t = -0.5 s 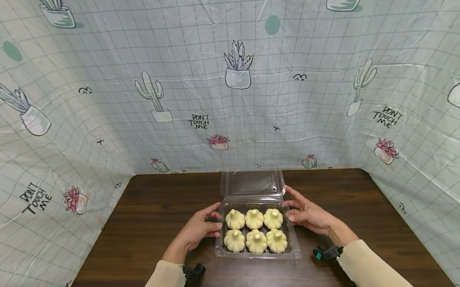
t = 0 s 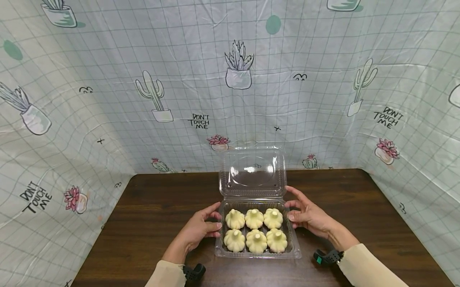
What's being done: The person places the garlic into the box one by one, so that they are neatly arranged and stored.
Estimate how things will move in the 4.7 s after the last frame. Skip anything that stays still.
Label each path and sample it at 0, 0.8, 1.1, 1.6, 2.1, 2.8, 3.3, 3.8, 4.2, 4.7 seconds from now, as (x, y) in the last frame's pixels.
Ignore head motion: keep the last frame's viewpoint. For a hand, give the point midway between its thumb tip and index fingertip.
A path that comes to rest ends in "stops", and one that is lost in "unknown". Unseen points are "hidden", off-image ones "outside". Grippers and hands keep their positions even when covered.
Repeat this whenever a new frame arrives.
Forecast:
left hand: (223, 212) (224, 211) (223, 213) (223, 211) (220, 206) (224, 210) (223, 208) (219, 207) stops
right hand: (286, 200) (287, 205) (288, 206) (288, 207) (290, 204) (288, 206) (289, 205) (286, 217) (288, 232) (286, 243)

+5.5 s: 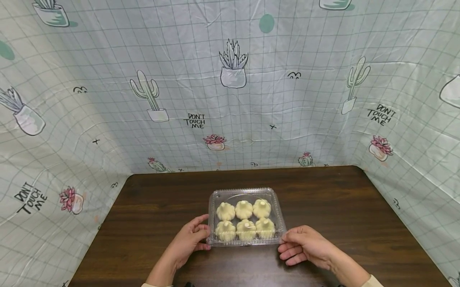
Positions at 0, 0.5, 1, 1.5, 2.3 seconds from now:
left hand: (212, 221) (216, 241) stops

